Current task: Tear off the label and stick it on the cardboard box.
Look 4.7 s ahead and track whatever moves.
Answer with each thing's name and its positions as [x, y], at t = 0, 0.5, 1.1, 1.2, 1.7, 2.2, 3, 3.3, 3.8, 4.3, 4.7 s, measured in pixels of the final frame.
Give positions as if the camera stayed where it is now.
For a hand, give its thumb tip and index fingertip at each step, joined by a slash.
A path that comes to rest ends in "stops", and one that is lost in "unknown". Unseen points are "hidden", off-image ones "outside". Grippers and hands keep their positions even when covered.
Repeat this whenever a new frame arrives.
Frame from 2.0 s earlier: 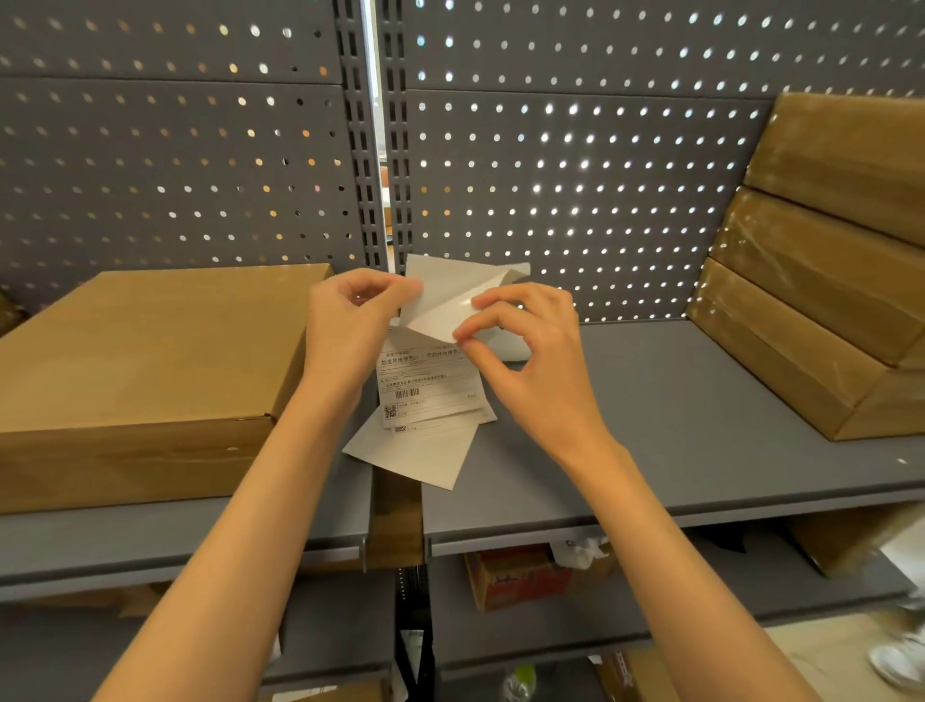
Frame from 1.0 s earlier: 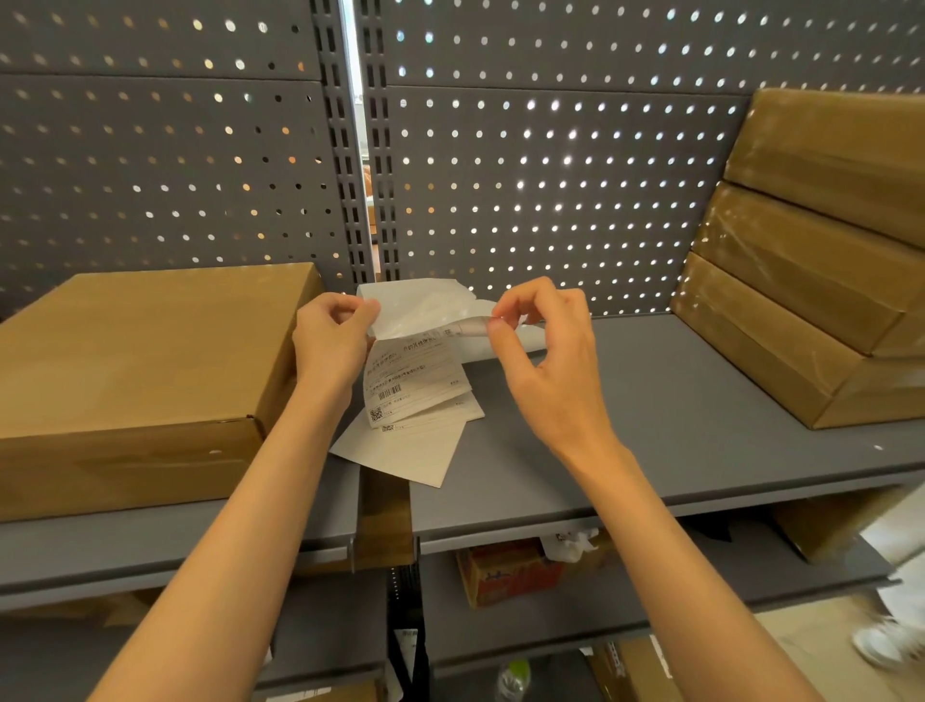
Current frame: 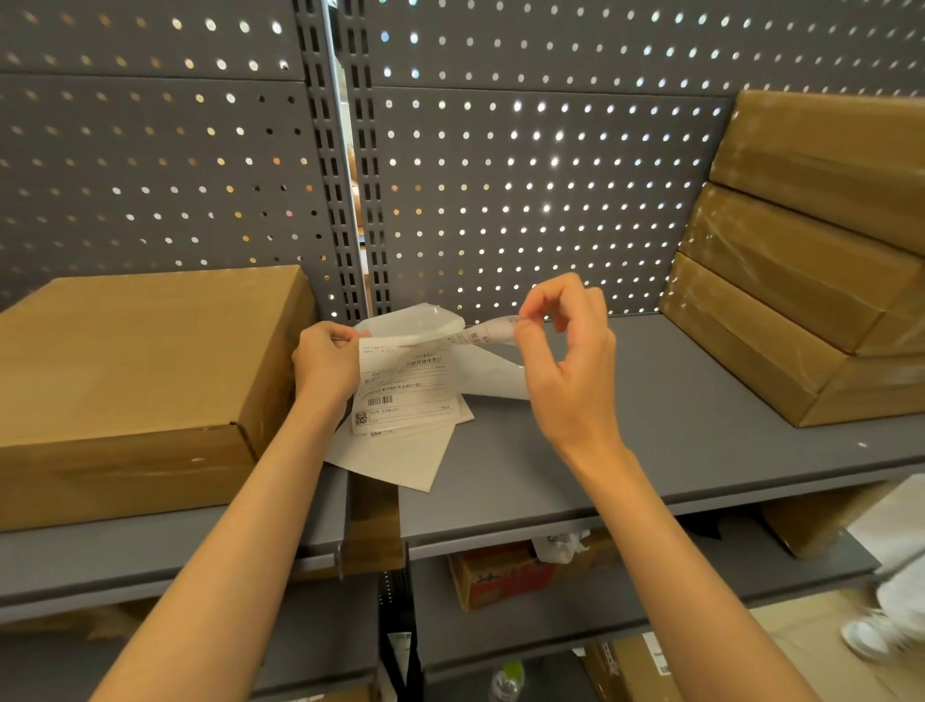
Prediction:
white printed shipping label: [474, 334] [490, 372] [461, 380] [452, 381] [428, 403] [313, 400] [6, 288] outside [48, 276] [90, 317] [87, 322]
white printed shipping label: [409, 384] [401, 383] [385, 377] stops
strip of white label backing paper: [409, 324] [407, 325] [487, 334] stops
left hand: [364, 331]/[362, 330] [350, 308]/[359, 339] [354, 252]/[362, 238] [397, 263]/[405, 255] [432, 339]/[433, 335] [308, 346]/[309, 346] outside outside [16, 267]/[2, 251] [60, 307]/[64, 295] [57, 308]/[60, 298]
right hand: [523, 321]/[518, 317] [533, 314]/[528, 314] [496, 320]/[490, 315] [486, 318]/[480, 314] [446, 329]/[441, 319] [338, 361]/[307, 288] [138, 277]/[139, 274] [115, 247]/[111, 242] [144, 262]/[135, 258] [164, 294]/[173, 283] [167, 302]/[163, 303]

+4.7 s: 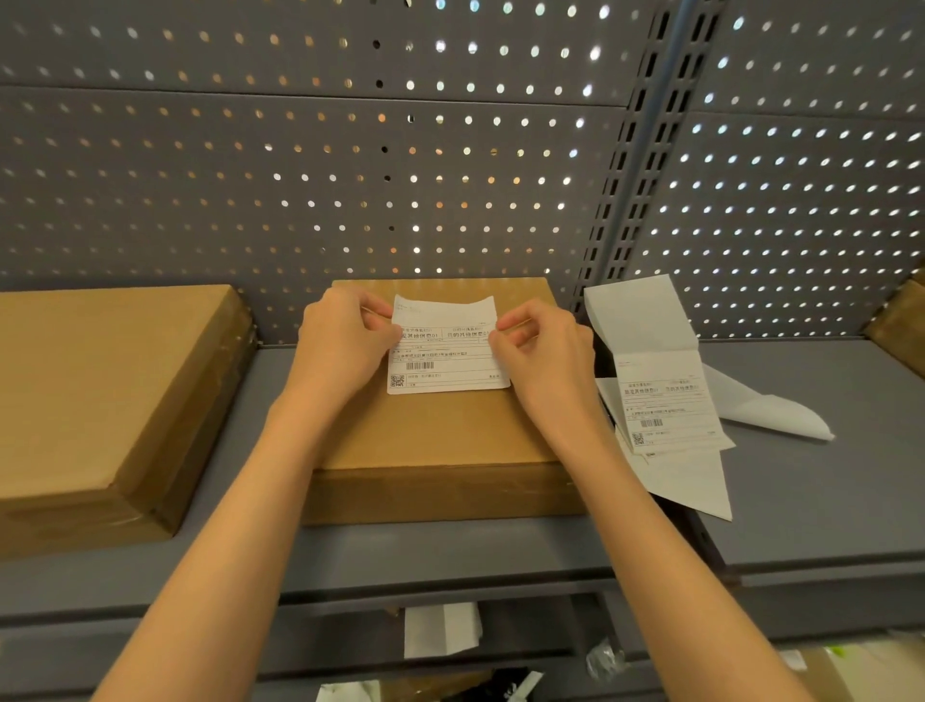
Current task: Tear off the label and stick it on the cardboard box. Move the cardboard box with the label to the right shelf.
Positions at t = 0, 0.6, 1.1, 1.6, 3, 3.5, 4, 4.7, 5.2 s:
left hand: [393, 324]/[398, 315] [386, 327]/[394, 320] [403, 327]/[380, 316] [413, 314]/[435, 295] [414, 371]/[421, 337] [430, 395]/[442, 344] [364, 412]/[371, 355] [335, 399]/[316, 370] [320, 384]/[311, 351]
right hand: [498, 326]/[496, 327] [495, 334]/[491, 335] [495, 335]/[493, 339] [462, 310]/[451, 310] [456, 365]/[457, 341] [428, 403]/[429, 358] [508, 406]/[497, 361] [564, 398]/[589, 372] [564, 392]/[589, 354]

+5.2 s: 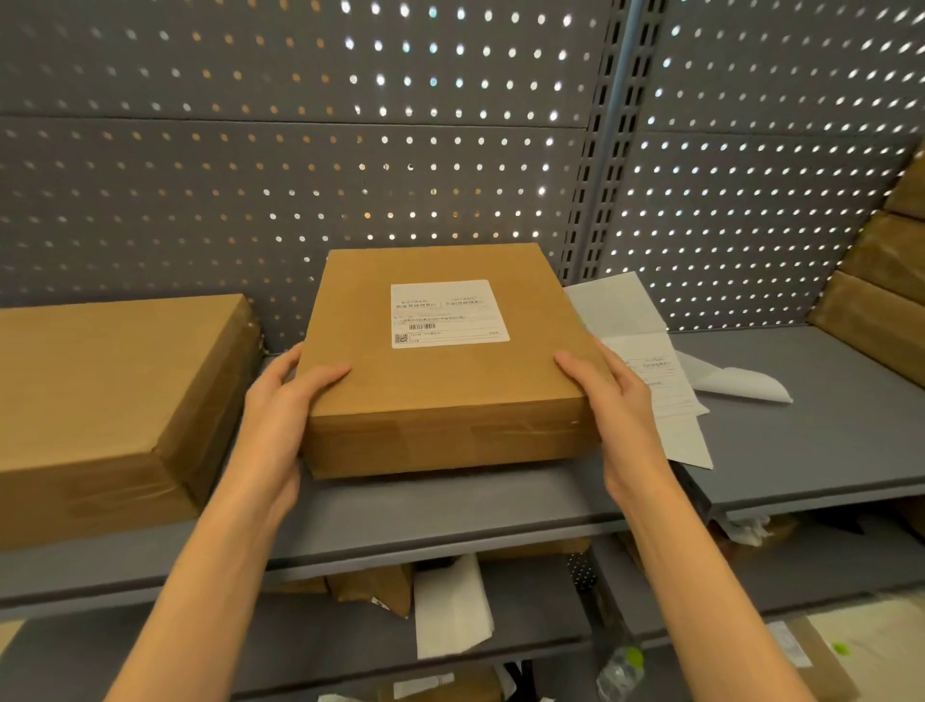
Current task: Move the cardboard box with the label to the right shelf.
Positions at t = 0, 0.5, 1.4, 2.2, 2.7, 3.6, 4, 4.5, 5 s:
white printed shipping label: [447, 314] [568, 201] outside outside outside outside outside outside hidden
flat brown cardboard box: [448, 362] [558, 263] outside outside outside outside outside outside outside
left hand: [344, 354]/[331, 332] [441, 253]/[423, 218] outside outside outside outside outside outside outside
right hand: [558, 351]/[576, 326] [724, 264]/[725, 237] outside outside outside outside outside outside outside

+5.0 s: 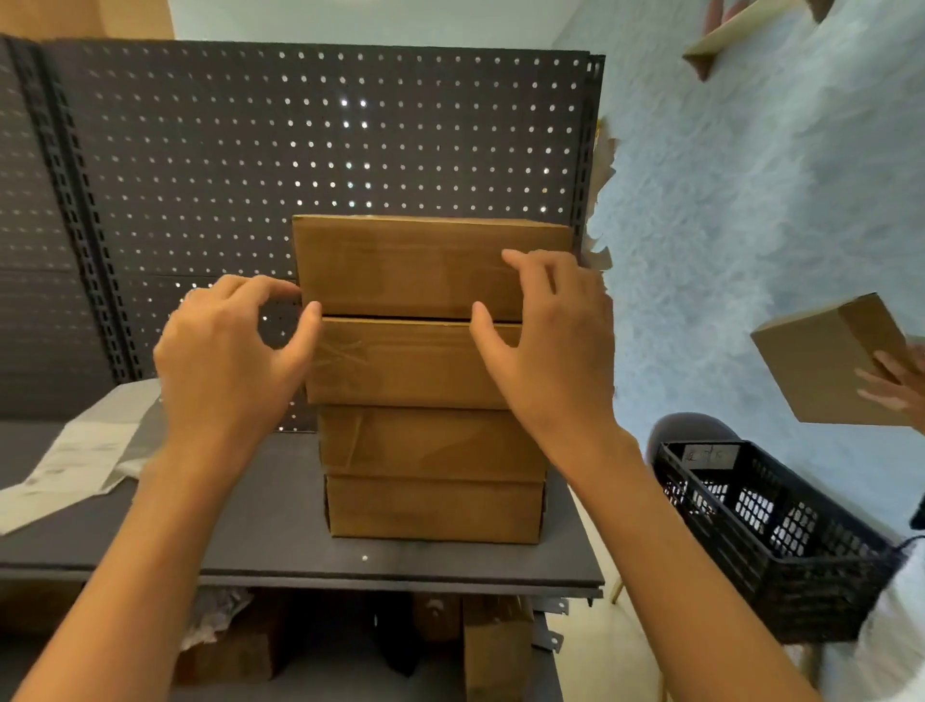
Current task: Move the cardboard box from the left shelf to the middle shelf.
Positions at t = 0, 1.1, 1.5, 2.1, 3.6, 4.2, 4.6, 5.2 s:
left hand: [312, 299]/[290, 288] outside outside outside outside outside outside outside
right hand: [478, 299]/[504, 254] outside outside outside outside outside outside outside

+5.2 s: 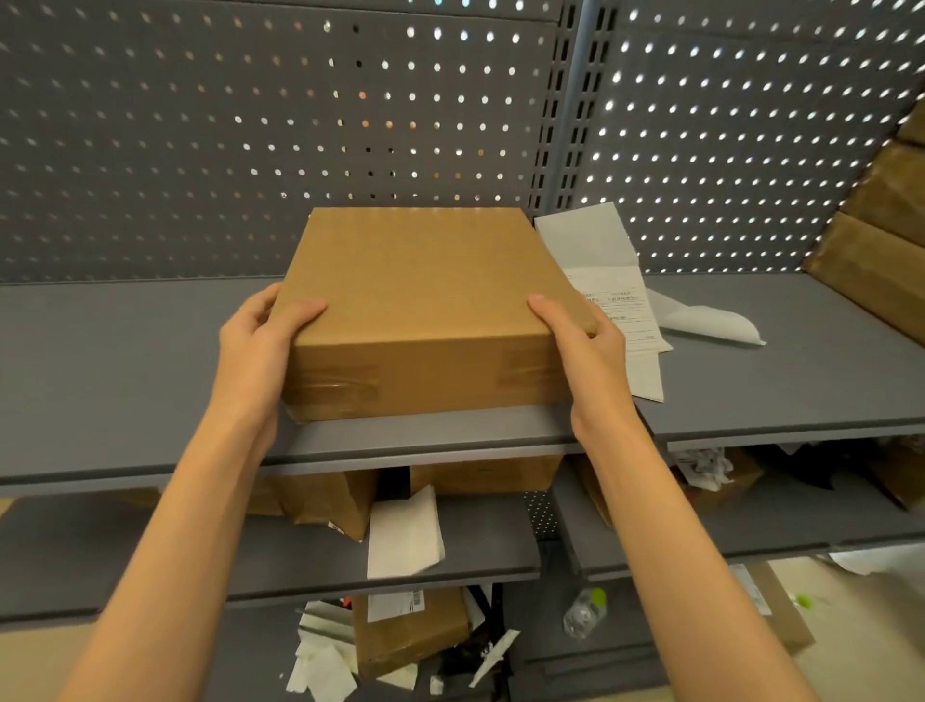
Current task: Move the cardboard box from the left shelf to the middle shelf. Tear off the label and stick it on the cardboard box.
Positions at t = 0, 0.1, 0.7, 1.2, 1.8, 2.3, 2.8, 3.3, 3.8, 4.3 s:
white printed shipping label: [619, 307] [619, 307] [619, 307] [619, 307] [619, 307] [619, 307] [632, 288] [651, 281] [660, 266] [663, 265]
strip of white label backing paper: [598, 261] [598, 261] [598, 261] [598, 261] [598, 261] [604, 256] [644, 229] [688, 269] [700, 271] [705, 273]
left hand: [315, 290]/[307, 272] [320, 286]/[313, 270] [318, 282]/[304, 267] [363, 245]/[345, 225] [548, 227]/[534, 214] [610, 230]/[586, 216] [652, 214]/[640, 203] [667, 220]/[663, 203] [669, 205]/[666, 198] [683, 199]/[678, 203]
right hand: [537, 292]/[553, 280] [539, 288]/[554, 277] [535, 286]/[562, 277] [575, 278]/[595, 253] [664, 268]/[667, 243] [645, 260]/[623, 247] [667, 225]/[644, 215] [680, 231]/[659, 204] [684, 219]/[682, 181] [682, 216]/[671, 203]

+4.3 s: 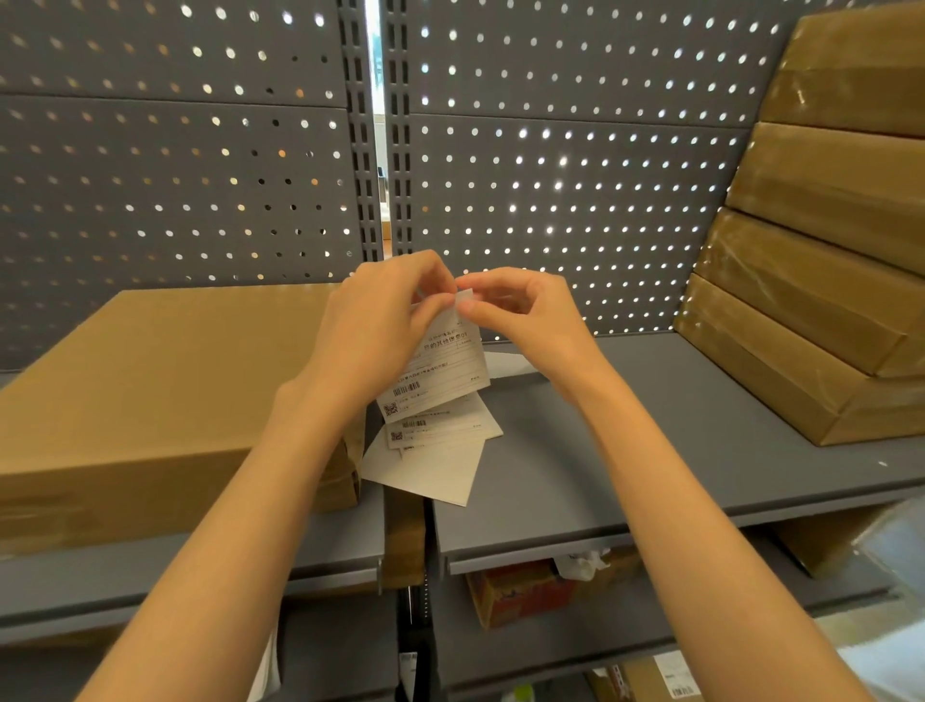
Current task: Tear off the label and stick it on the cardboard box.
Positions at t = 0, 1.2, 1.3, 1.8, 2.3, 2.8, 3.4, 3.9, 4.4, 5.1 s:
white printed shipping label: [441, 358] [448, 355] [449, 355] [444, 344] [444, 334] [452, 314] [438, 279] [431, 260] [418, 237] [357, 183]
strip of white label backing paper: [496, 362] [459, 410] [459, 409] [455, 405] [446, 396] [447, 385] [448, 369] [447, 363] [446, 359] [439, 377]
left hand: [455, 287]/[456, 290] [463, 272]/[457, 276] [462, 271]/[456, 275] [454, 271]/[456, 273] [459, 270]/[464, 273] [455, 236]/[457, 240] [434, 201]/[444, 201] [419, 178]/[428, 181] [402, 157]/[411, 160] [311, 65]/[316, 59]
right hand: [460, 303]/[451, 289] [455, 279]/[451, 313] [455, 278]/[459, 323] [493, 282]/[463, 277] [471, 303]/[463, 297] [481, 315]/[469, 306] [478, 327]/[467, 315] [481, 331]/[473, 326] [486, 338]/[478, 333] [503, 339]/[483, 327]

